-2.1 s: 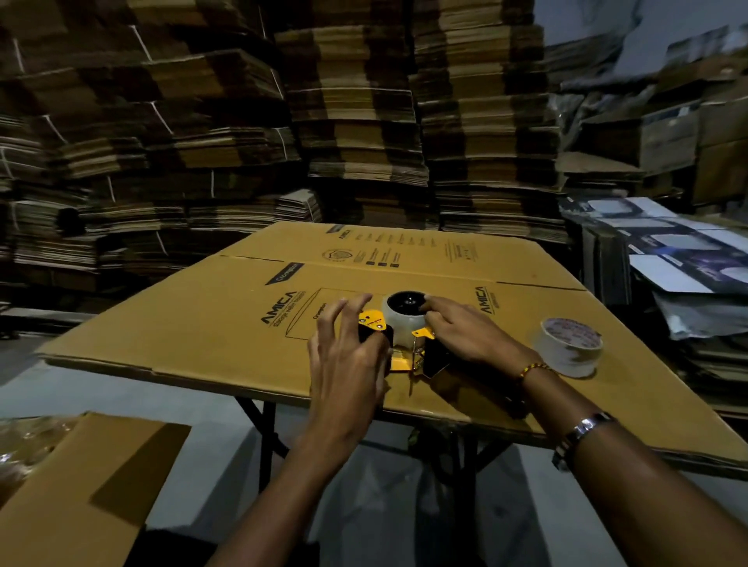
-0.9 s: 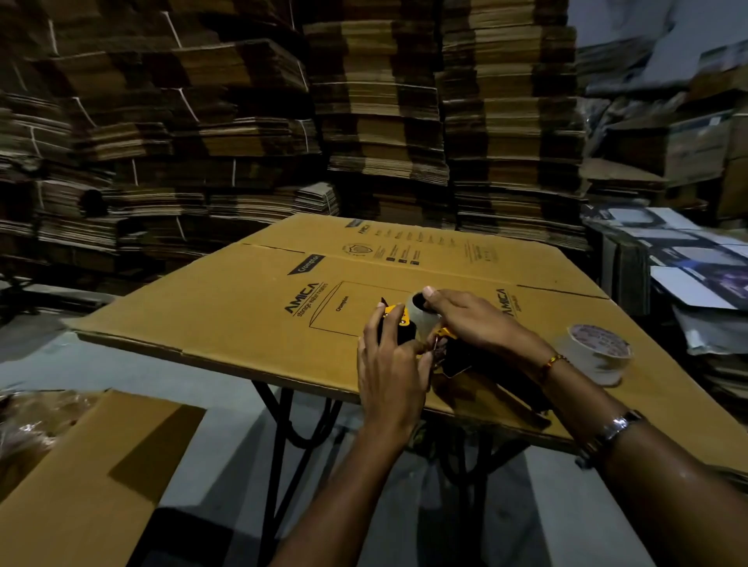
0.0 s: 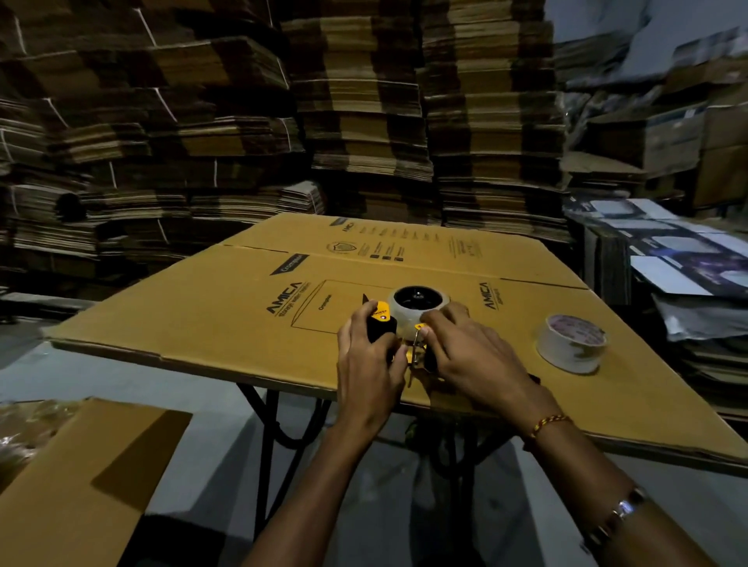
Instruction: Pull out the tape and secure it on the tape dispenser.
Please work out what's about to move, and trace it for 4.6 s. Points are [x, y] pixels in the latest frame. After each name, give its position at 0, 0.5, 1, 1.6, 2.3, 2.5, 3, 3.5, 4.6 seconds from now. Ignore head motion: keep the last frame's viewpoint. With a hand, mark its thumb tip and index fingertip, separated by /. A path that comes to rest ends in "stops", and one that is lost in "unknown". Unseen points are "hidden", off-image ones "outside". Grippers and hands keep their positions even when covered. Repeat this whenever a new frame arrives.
left hand: [405, 347]/[395, 351] [394, 355]/[387, 362] [378, 350]/[374, 348] [397, 338]/[390, 336] [376, 341]/[371, 348] [371, 332]/[365, 337] [371, 321]/[369, 329] [375, 319]/[374, 324] [339, 317]/[353, 319]
right hand: [422, 330]/[422, 323] [423, 328]/[417, 318] [424, 328]/[418, 317] [446, 313]/[434, 297] stops

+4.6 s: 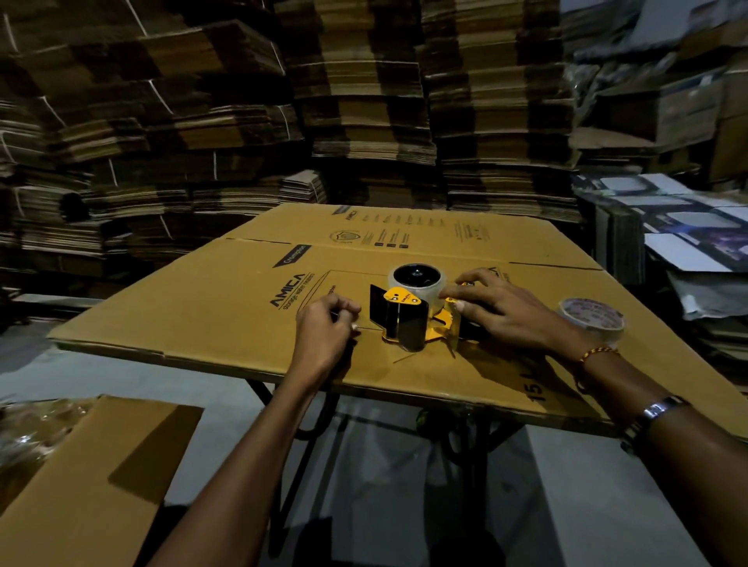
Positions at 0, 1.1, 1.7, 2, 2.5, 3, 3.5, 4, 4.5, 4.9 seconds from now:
left hand: [344, 308]/[359, 310] [356, 308]/[365, 316] [354, 330]/[362, 296] [401, 339]/[376, 306] [389, 336]/[379, 307] [344, 336]/[340, 316] [351, 307]/[340, 292] [359, 301]/[352, 285] [360, 302]/[355, 289] [365, 307]/[357, 291]
right hand: [456, 303]/[438, 288] [455, 300]/[441, 289] [450, 304]/[439, 293] [445, 310]/[436, 294] [443, 320]/[435, 292] [444, 319]/[433, 291] [457, 320]/[438, 287] [459, 322]/[438, 292] [436, 312]/[435, 299] [448, 299]/[452, 268]

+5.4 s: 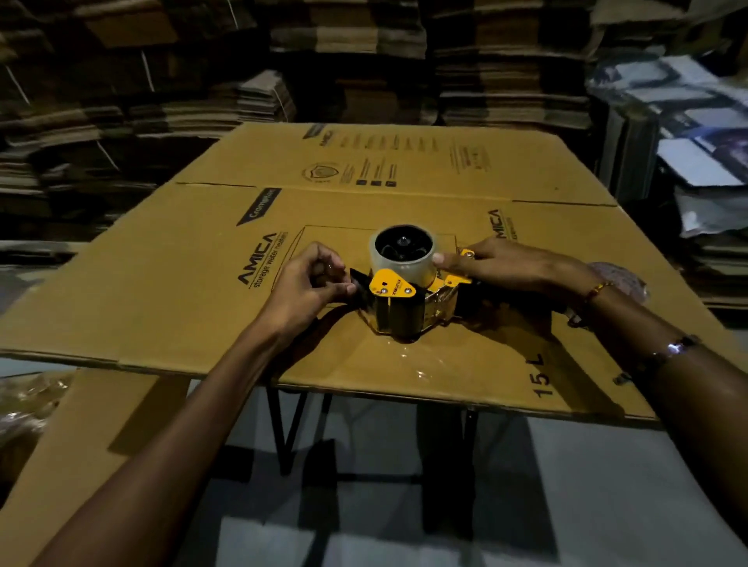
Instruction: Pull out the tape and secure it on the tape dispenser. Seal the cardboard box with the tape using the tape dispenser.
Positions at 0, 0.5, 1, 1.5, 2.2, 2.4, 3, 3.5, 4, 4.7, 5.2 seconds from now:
yellow and black tape dispenser with clear tape roll: [421, 284] [448, 222] [409, 252] [399, 319] [356, 335] [349, 339] [351, 335] [380, 348] [378, 360] [379, 323] [384, 324]
left hand: [348, 289]/[342, 271] [344, 257]/[322, 263] [312, 265]/[289, 262] [319, 326]/[318, 293] [293, 326]/[310, 292] [271, 293]/[284, 271] [248, 389]/[278, 337] [292, 381]/[317, 352] [294, 374]/[319, 348] [317, 361]/[298, 363] [344, 359]/[319, 347]
right hand: [438, 255]/[452, 285] [481, 210]/[487, 228] [420, 287]/[468, 278] [392, 361]/[443, 348] [359, 380]/[413, 358] [360, 384]/[410, 353] [353, 382]/[410, 357] [347, 408]/[423, 408] [336, 436]/[406, 421] [334, 413]/[396, 389] [339, 419]/[405, 390]

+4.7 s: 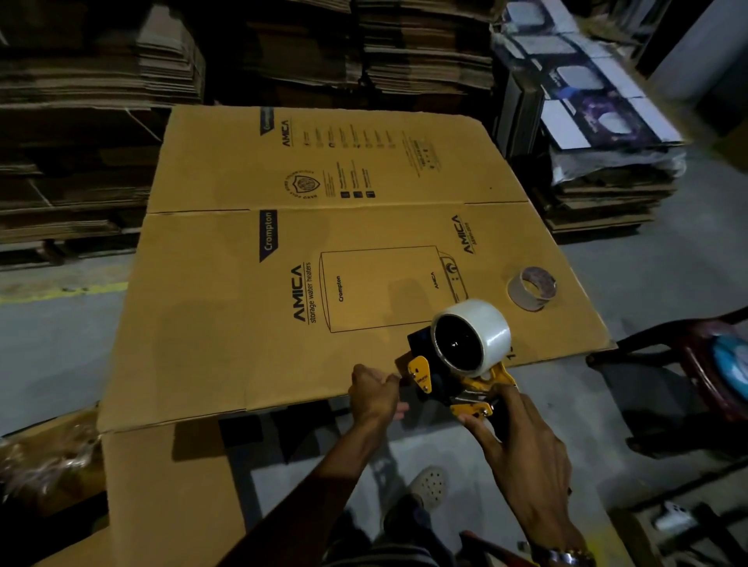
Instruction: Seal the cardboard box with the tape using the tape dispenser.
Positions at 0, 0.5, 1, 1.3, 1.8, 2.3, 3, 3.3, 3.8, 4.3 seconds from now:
yellow and black tape dispenser with clear tape roll: [465, 367] [470, 369] [444, 362] [444, 366] [441, 371] [434, 382] [444, 398] [443, 401] stops
left hand: [393, 374]/[381, 377] [409, 368]/[393, 365] [383, 347]/[389, 333] [385, 346]/[386, 334] [380, 376]/[384, 371] [377, 383]/[387, 378] [371, 390]/[394, 353] [389, 387]/[394, 349] [387, 393]/[380, 350] [381, 390]/[383, 346]
right hand: [460, 418]/[486, 401] [467, 421]/[493, 401] [438, 408]/[459, 393] [442, 412]/[459, 397] [442, 420]/[453, 400] [455, 441]/[445, 408] [456, 475]/[460, 418] [453, 450]/[474, 428] [447, 454]/[471, 438] [449, 446]/[472, 432]

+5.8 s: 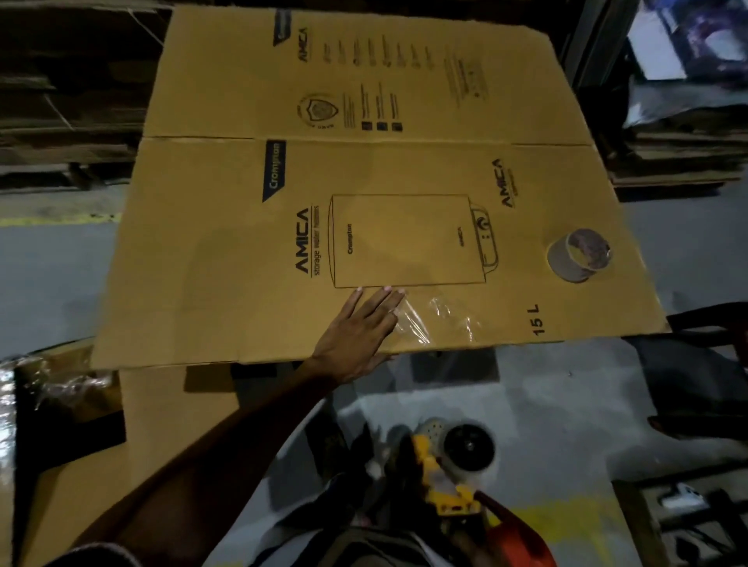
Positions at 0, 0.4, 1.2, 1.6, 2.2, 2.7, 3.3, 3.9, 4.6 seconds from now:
yellow and black tape dispenser with clear tape roll: [451, 474] [507, 420] [474, 343] [487, 274] [506, 188] [452, 170] [406, 171] [423, 164] [396, 156]
left hand: [394, 352]/[387, 316] [407, 358]/[390, 321] [421, 274]/[412, 279] [436, 226]/[428, 227] [460, 172]/[455, 167] [405, 181]/[401, 170] [335, 150]/[356, 180] [381, 145]/[384, 148] [351, 200]/[345, 181]
right hand: outside [477, 486]/[479, 516] [468, 424]/[469, 429] [491, 336]/[499, 366] [527, 230]/[527, 216] [483, 197]/[482, 183] [435, 195]/[438, 178] [496, 177]/[493, 182] [386, 179]/[377, 155]

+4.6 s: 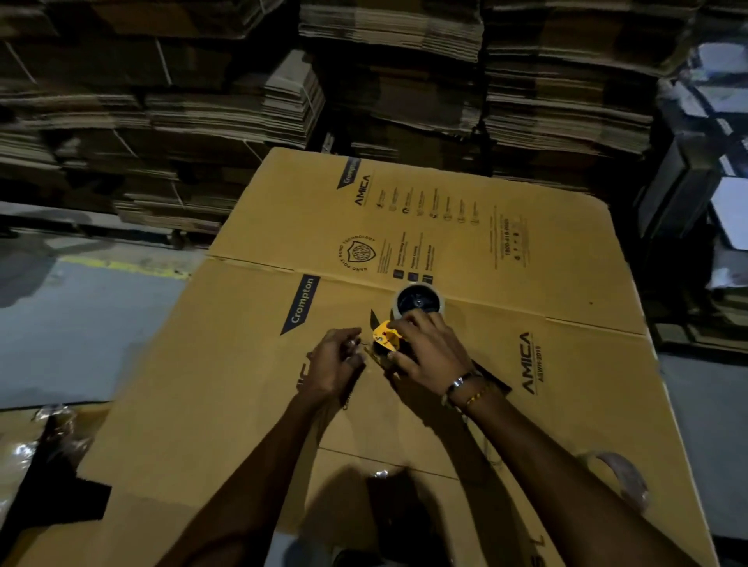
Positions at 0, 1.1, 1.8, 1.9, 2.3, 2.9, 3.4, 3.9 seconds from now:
yellow and black tape dispenser with clear tape roll: [407, 330] [413, 327] [413, 326] [413, 327] [414, 327] [414, 327] [403, 332] [430, 347]
left hand: [358, 356]/[359, 335] [363, 348]/[354, 348] [353, 352]/[360, 347] [355, 353]/[361, 348] [359, 350]/[363, 345] [362, 353]/[360, 347] [354, 354]/[355, 357] [403, 310]/[407, 307]
right hand: [392, 352]/[390, 323] [365, 347]/[365, 333] [373, 358]/[364, 341] [373, 359]/[360, 338] [365, 346]/[357, 335] [359, 342]/[362, 333] [400, 312]/[398, 307] [549, 453]/[574, 412]

